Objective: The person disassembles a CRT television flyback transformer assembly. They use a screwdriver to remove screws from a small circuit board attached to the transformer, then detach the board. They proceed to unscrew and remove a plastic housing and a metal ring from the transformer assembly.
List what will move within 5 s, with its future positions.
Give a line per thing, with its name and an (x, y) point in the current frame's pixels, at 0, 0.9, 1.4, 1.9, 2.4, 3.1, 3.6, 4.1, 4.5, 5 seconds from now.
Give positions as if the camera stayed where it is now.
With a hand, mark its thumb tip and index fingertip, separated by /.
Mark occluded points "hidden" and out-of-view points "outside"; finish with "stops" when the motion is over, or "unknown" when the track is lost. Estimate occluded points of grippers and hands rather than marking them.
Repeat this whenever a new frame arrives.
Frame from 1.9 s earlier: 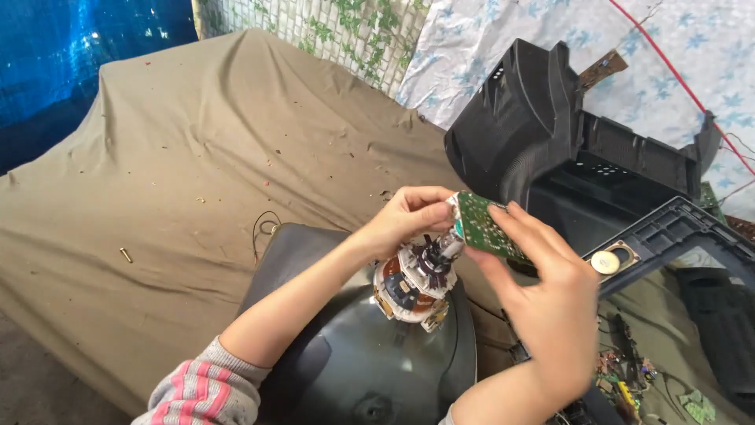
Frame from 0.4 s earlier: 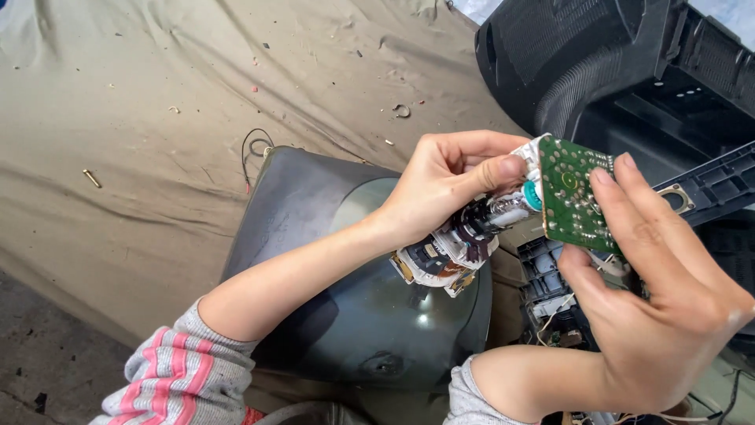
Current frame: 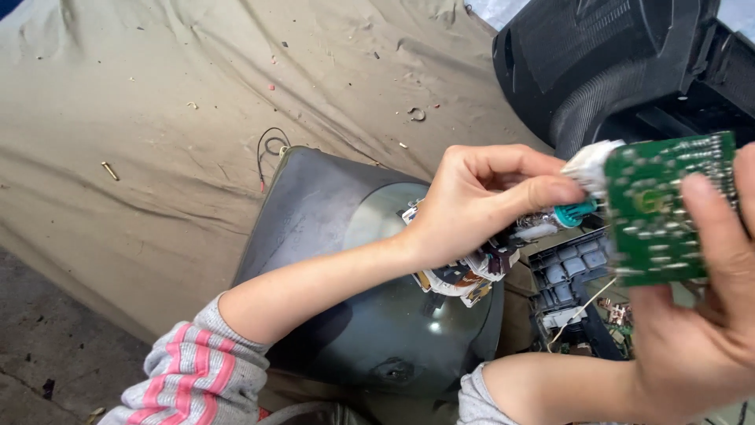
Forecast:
small circuit board with white socket and ribbon cable: (667, 210) (646, 275) (609, 346) (576, 351) (602, 394) outside (602, 373) (597, 376) (593, 386) (590, 380)
left hand: (567, 193)/(578, 172) (622, 298)/(636, 196) (621, 344)/(639, 287) (577, 342)/(594, 294) outside/(623, 358) outside/(643, 358) (598, 359)/(595, 366) (594, 365)/(599, 367) (593, 374)/(599, 382) (587, 364)/(592, 379)
right hand: (631, 234)/(676, 186) (658, 323)/(644, 287) (621, 407)/(563, 341) (598, 416)/(544, 367) (601, 421)/outside outside outside/(538, 408) outside/(575, 421) outside (538, 422)/outside

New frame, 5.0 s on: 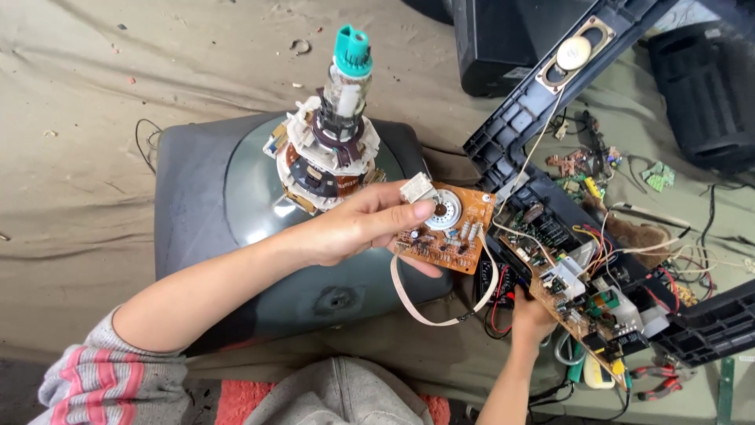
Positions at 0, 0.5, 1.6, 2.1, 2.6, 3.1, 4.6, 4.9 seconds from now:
small circuit board with white socket and ribbon cable: (446, 227) (449, 225) (300, 260) (267, 243) (267, 235) stops
blue screwdriver: hidden hidden (470, 344) (330, 320) (317, 310) (313, 311) (318, 315) (337, 313)
left hand: (429, 213)/(456, 225) (437, 213)/(460, 223) (295, 295)/(275, 247) (275, 276)/(239, 245) (272, 270)/(240, 238) stops
right hand: (517, 289)/(537, 293) (519, 283)/(532, 277) (484, 314)/(496, 315) (285, 285)/(307, 292) (280, 273)/(300, 284) (279, 271)/(298, 289) (283, 270)/(303, 292) (303, 281)/(322, 290)

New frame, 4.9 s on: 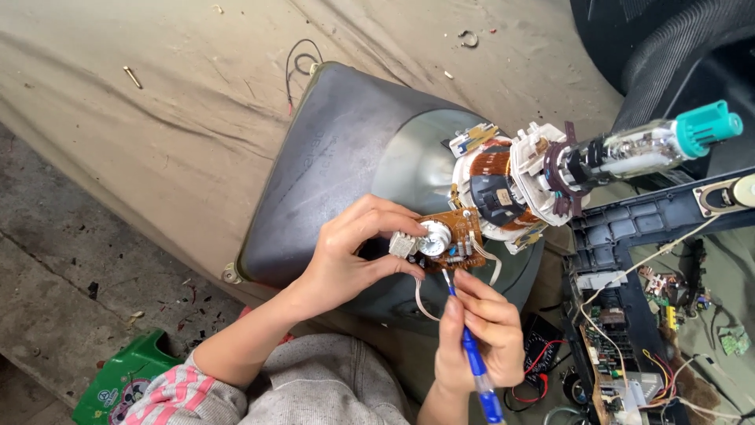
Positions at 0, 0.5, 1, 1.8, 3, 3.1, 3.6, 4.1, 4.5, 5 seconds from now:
small circuit board with white socket and ribbon cable: (444, 241) (446, 240) (444, 249) (446, 245) (452, 245) (451, 247) (449, 252) (447, 251) (453, 258) (447, 246)
blue screwdriver: (473, 352) (458, 344) (465, 347) (500, 349) (494, 345) (494, 349) (498, 347) (488, 348) (487, 358) (445, 347)
left hand: (425, 273)/(420, 232) (428, 271)/(422, 232) (423, 285)/(423, 244) (427, 276)/(424, 236) (423, 263)/(432, 213) (422, 264)/(432, 214) (411, 272)/(433, 225) (424, 273)/(433, 224) (421, 269)/(434, 227) (413, 254)/(425, 220)
right hand: (450, 300)/(461, 318) (443, 287)/(458, 314) (450, 293)/(465, 313) (487, 294)/(497, 319) (463, 288)/(481, 309) (463, 289)/(481, 311) (466, 289)/(484, 311) (459, 290)/(476, 309) (474, 310)/(489, 324) (419, 303)/(442, 318)

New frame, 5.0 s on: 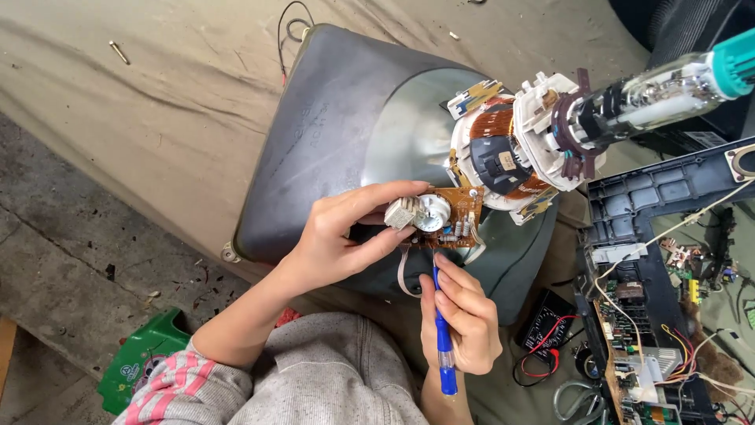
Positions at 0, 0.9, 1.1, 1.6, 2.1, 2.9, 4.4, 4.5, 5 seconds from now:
blue screwdriver: (442, 325) (455, 324) (458, 325) (437, 321) (429, 319) (463, 320) (454, 310) (459, 314) (469, 317)
right hand: (416, 279)/(439, 294) (434, 279)/(455, 295) (438, 280)/(456, 297) (412, 281)/(432, 299) (407, 278)/(425, 293) (447, 282)/(464, 298) (445, 273)/(458, 288) (447, 281)/(462, 295) (459, 288)/(479, 302)

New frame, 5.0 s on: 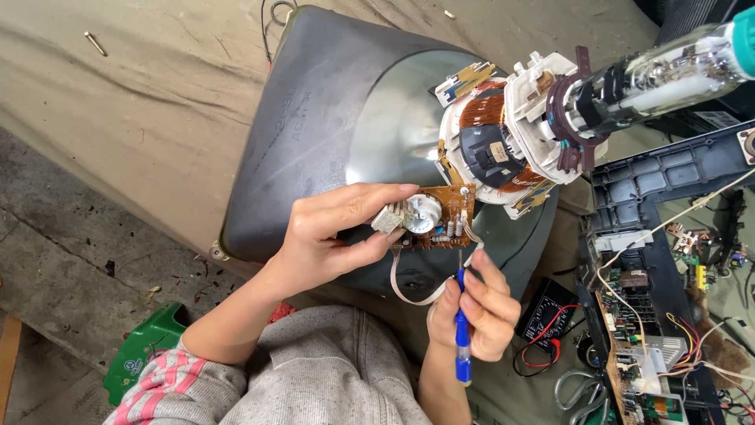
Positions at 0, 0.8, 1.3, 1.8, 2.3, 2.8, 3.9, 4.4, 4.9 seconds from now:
small circuit board with white socket and ribbon cable: (433, 217) (433, 220) (431, 222) (434, 224) (433, 224) (431, 226) (424, 226) (419, 226) (439, 219)
blue screwdriver: (462, 319) (470, 324) (471, 326) (473, 325) (473, 327) (477, 330) (389, 343) (383, 332) (406, 322)
left hand: (397, 229)/(406, 191) (395, 230)/(407, 196) (393, 233)/(404, 199) (397, 235)/(405, 203) (399, 237)/(404, 208) (396, 237)/(401, 208) (373, 226)/(391, 200) (386, 246)/(392, 205) (401, 246)/(409, 200)
right hand: (452, 288)/(474, 302) (457, 280)/(470, 289) (454, 276)/(473, 295) (459, 267)/(471, 292) (458, 267)/(466, 294) (460, 269)/(470, 292) (378, 295)/(382, 299) (375, 289)/(382, 300) (408, 300)/(428, 276)

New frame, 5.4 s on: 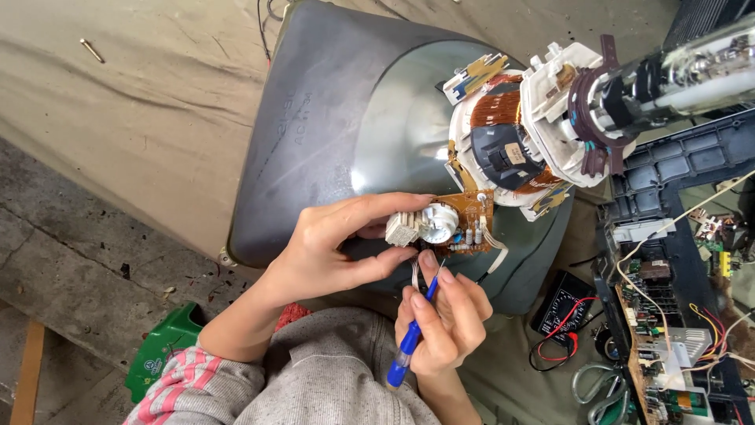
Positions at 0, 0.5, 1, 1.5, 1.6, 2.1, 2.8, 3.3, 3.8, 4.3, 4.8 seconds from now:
small circuit board with white socket and ribbon cable: (452, 223) (448, 220) (450, 220) (449, 221) (449, 221) (450, 220) (449, 236) stops
blue screwdriver: (418, 323) (412, 319) (415, 316) (415, 320) (415, 320) (416, 321) (422, 358) (432, 338) (440, 335) (440, 331) (434, 317)
left hand: (410, 250)/(418, 204) (407, 244)/(413, 202) (407, 249)/(415, 201) (406, 253)/(415, 201) (406, 252)/(413, 201) (404, 246)/(413, 200) (407, 288)/(401, 249) (422, 289)/(387, 266) (420, 281)/(425, 243) (410, 279)/(426, 241) (405, 281)/(427, 244)
right hand: (415, 291)/(422, 292) (410, 289)/(418, 290) (410, 285)/(420, 287) (412, 287)/(422, 290) (413, 286)/(423, 290) (415, 285)/(424, 288) (424, 320)/(435, 345) (428, 303)/(442, 323) (436, 302)/(443, 319) (433, 298)/(443, 313) (431, 289)/(439, 303)

